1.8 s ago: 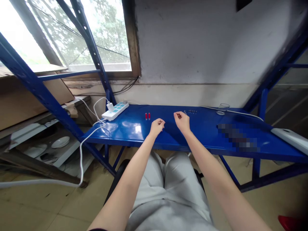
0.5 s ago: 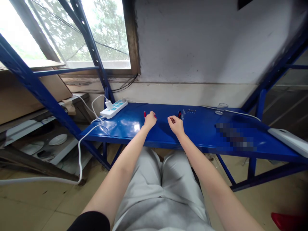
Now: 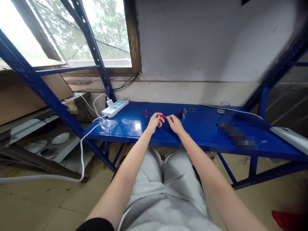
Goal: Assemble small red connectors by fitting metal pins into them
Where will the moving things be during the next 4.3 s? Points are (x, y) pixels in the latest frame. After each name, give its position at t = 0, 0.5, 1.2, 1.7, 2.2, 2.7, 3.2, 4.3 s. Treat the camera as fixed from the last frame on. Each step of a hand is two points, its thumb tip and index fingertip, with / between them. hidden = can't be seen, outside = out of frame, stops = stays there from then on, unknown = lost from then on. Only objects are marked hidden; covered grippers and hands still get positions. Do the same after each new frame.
small red connector: (162, 116) (164, 118) (164, 118) (162, 117) (164, 120) (165, 119) (168, 117) (182, 115)
right hand: (167, 117)/(167, 120) (167, 118)/(168, 122) (168, 117)/(169, 121) (170, 116)/(170, 118) (166, 120)/(166, 121) (165, 121)/(165, 123) (167, 120)/(167, 121) (181, 119)/(182, 120)

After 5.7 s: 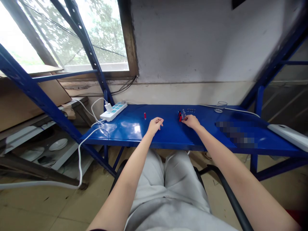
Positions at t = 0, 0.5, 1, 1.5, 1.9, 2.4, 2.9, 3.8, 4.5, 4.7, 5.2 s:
small red connector: (145, 116) (145, 116) (145, 116) (145, 116) (145, 115) (159, 118) (163, 118) (156, 117) (161, 122) stops
left hand: (163, 120)/(164, 121) (157, 118)/(158, 118) (146, 117)/(137, 115) (149, 119)/(139, 114) (148, 114)/(143, 114) (157, 115)/(157, 113) (162, 118)/(162, 116) (155, 114)/(155, 117) (162, 118)/(162, 119) (162, 118)/(163, 118) (162, 119)/(165, 118)
right hand: (182, 121)/(184, 121) (189, 117)/(190, 118) (166, 116)/(164, 113) (169, 118)/(166, 117) (168, 119)/(166, 117) (166, 119)/(164, 118) (168, 117)/(167, 122) (167, 118)/(165, 118) (163, 121)/(162, 122) (163, 122)/(162, 122) (161, 123)/(163, 125)

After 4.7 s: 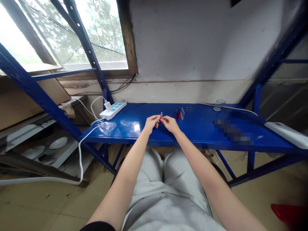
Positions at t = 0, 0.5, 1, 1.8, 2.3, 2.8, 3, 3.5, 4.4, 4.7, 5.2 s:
small red connector: (160, 119) (162, 119) (169, 115) (180, 117) (179, 117) (179, 118) (179, 118) (179, 118) (177, 118) stops
small translucent gray pin sleeve: (162, 115) hidden hidden hidden hidden (182, 118) (183, 118) (183, 119) (182, 117) stops
left hand: (161, 116)/(161, 116) (161, 117)/(163, 116) (156, 115)/(158, 116) (158, 116)/(160, 118) (158, 117)/(160, 118) (159, 117)/(161, 117) (165, 118)/(167, 113) (178, 122)/(181, 113) (173, 117)/(174, 117) stops
right hand: (161, 120)/(160, 120) (160, 121)/(162, 123) (167, 116)/(167, 117) (180, 120)/(181, 120) (179, 120)/(182, 121) (181, 121)/(184, 122) (181, 121)/(184, 121) (183, 122)/(184, 122) (183, 120)/(182, 119) (180, 123)/(181, 123) (180, 122)/(181, 123)

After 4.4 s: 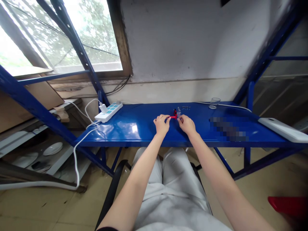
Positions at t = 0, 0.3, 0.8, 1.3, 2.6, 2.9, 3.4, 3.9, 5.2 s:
small red connector: (173, 117) (171, 117) (172, 117) (170, 119) (171, 119) (170, 118) (169, 119) (141, 115) (140, 116)
left hand: (170, 118)/(170, 117) (167, 117)/(168, 117) (168, 117)/(168, 117) (166, 118)/(167, 117) (171, 119)/(171, 119) (171, 120)/(171, 121) (170, 122)/(169, 122) (143, 118)/(141, 120) (170, 123)/(173, 116)
right hand: (179, 119)/(179, 119) (176, 122)/(177, 123) (177, 122)/(178, 123) (177, 123)/(177, 123) (173, 122)/(173, 121) (173, 121)/(172, 121) (172, 123)/(171, 120) (173, 122)/(170, 120) (181, 120)/(182, 120)

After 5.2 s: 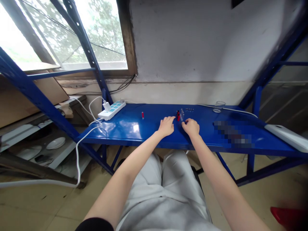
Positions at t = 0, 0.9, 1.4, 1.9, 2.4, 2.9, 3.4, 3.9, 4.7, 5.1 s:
small red connector: (179, 118) (171, 119) (167, 119) (163, 118) (162, 118) (161, 118) (160, 117) (160, 116) (164, 118) (165, 120)
small translucent gray pin sleeve: (182, 118) (182, 118) (182, 118) (181, 118) (181, 117) (166, 114) (165, 118) (164, 118) hidden hidden
left hand: (172, 124)/(176, 117) (180, 118)/(179, 117) (167, 119)/(166, 119) (161, 118)/(160, 118) (161, 118)/(159, 118) (159, 118)/(158, 118) (157, 117)/(156, 117) (157, 117)/(157, 115) (162, 120)/(165, 115) (163, 120)/(164, 119)
right hand: (184, 122)/(185, 122) (182, 122)/(184, 121) (181, 121)/(183, 121) (181, 121)/(182, 122) (180, 122)/(181, 123) (167, 117)/(168, 117) (167, 120)/(167, 120) stops

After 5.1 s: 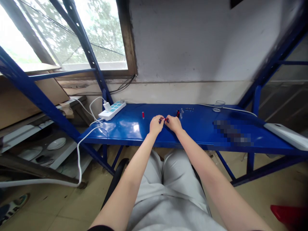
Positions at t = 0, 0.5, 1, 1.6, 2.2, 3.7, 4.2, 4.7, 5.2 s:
small red connector: (166, 119) (165, 120) (160, 109) (146, 114) stops
left hand: (163, 119)/(165, 119) (164, 120)/(164, 119) (158, 107)/(159, 107) (146, 112)/(147, 112) (147, 112)/(146, 112) (146, 112)/(146, 112) (160, 108)/(162, 107) (173, 118)/(178, 110) (175, 118)/(180, 113)
right hand: (166, 121)/(166, 120) (166, 121)/(166, 121) (166, 120)/(164, 119) (166, 120)/(164, 121) (166, 121)/(164, 121) (166, 120)/(164, 121) (172, 115)/(171, 117) (193, 111)/(191, 112) (192, 112)/(191, 113)

